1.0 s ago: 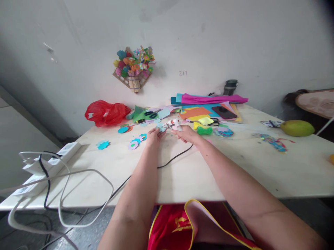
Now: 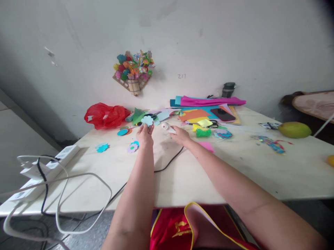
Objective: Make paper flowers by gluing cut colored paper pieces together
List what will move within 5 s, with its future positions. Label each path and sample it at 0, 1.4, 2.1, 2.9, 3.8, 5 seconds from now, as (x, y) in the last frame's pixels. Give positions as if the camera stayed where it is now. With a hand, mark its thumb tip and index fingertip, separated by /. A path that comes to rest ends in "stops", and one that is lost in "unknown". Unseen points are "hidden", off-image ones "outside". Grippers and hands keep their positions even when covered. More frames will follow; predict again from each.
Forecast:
light blue paper flower: (148, 121) (168, 127) (172, 128) stops
white hot glue gun: (169, 128) (167, 149) stops
left hand: (146, 123)/(146, 123) (167, 125)/(166, 127) (172, 127)/(170, 130) stops
right hand: (169, 133)/(170, 129) (180, 135)/(181, 136) (181, 127)/(179, 126) (179, 123)/(181, 126) (182, 122)/(181, 126) (176, 124)/(174, 124)

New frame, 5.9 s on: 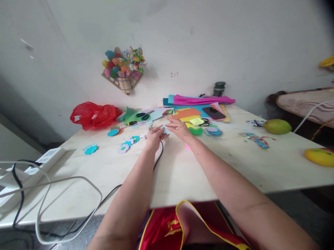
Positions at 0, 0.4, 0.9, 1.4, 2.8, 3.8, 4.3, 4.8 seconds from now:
right hand: (166, 127)/(163, 126) (167, 128)/(165, 125) (169, 125)/(168, 123) (168, 126)/(171, 130) (168, 127)/(172, 130) (173, 121)/(174, 124) (175, 121)/(177, 123) (169, 126)/(170, 127)

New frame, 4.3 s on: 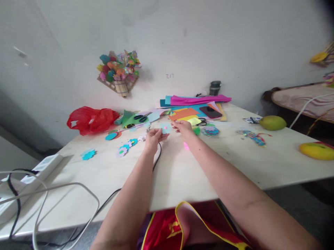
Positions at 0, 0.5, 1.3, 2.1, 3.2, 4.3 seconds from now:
left hand: (163, 127)/(161, 131) (165, 129)/(163, 132) (164, 128)/(162, 132) (163, 127)/(161, 131) (165, 129)/(163, 132) (157, 124)/(164, 131)
right hand: (172, 122)/(174, 124) (166, 127)/(167, 128) (168, 122)/(168, 127) (172, 119)/(173, 124) (168, 124)/(169, 127) (166, 128)/(166, 131)

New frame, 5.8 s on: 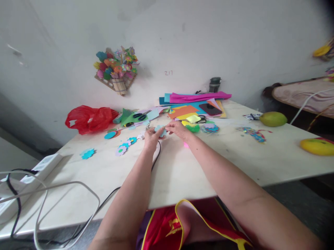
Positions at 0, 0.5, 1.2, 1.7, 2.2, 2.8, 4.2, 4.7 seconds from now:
light blue paper flower: (161, 131) (162, 132) (161, 131) (164, 129) (166, 129) (164, 127) (167, 130) (168, 130)
left hand: (165, 127)/(162, 131) (164, 127)/(161, 132) (158, 124)/(159, 130) (162, 125)/(161, 130) (165, 126)/(162, 132) (162, 125)/(160, 131) (166, 127)/(162, 131) (167, 127)/(163, 132)
right hand: (165, 128)/(165, 130) (164, 129)/(165, 131) (164, 128)/(166, 130) (165, 125)/(168, 129) (164, 127)/(170, 130) (175, 116)/(177, 122) (163, 126)/(168, 129) (163, 126)/(167, 128)

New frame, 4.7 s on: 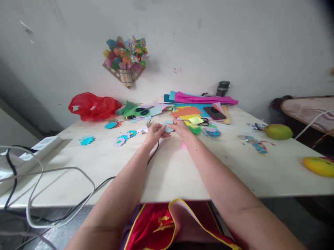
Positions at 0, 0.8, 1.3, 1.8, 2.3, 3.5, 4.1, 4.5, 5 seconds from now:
left hand: (168, 125)/(164, 129) (168, 124)/(163, 129) (167, 124)/(162, 128) (167, 124)/(162, 128) (167, 125)/(163, 128) (167, 124)/(164, 128) (169, 126)/(165, 128) (159, 119)/(161, 127) (164, 122)/(161, 128)

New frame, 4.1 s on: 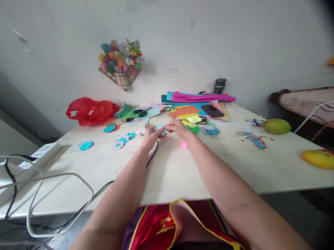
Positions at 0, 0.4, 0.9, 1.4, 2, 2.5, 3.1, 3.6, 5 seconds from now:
left hand: (166, 127)/(163, 129) (156, 120)/(159, 128) (162, 123)/(159, 129) stops

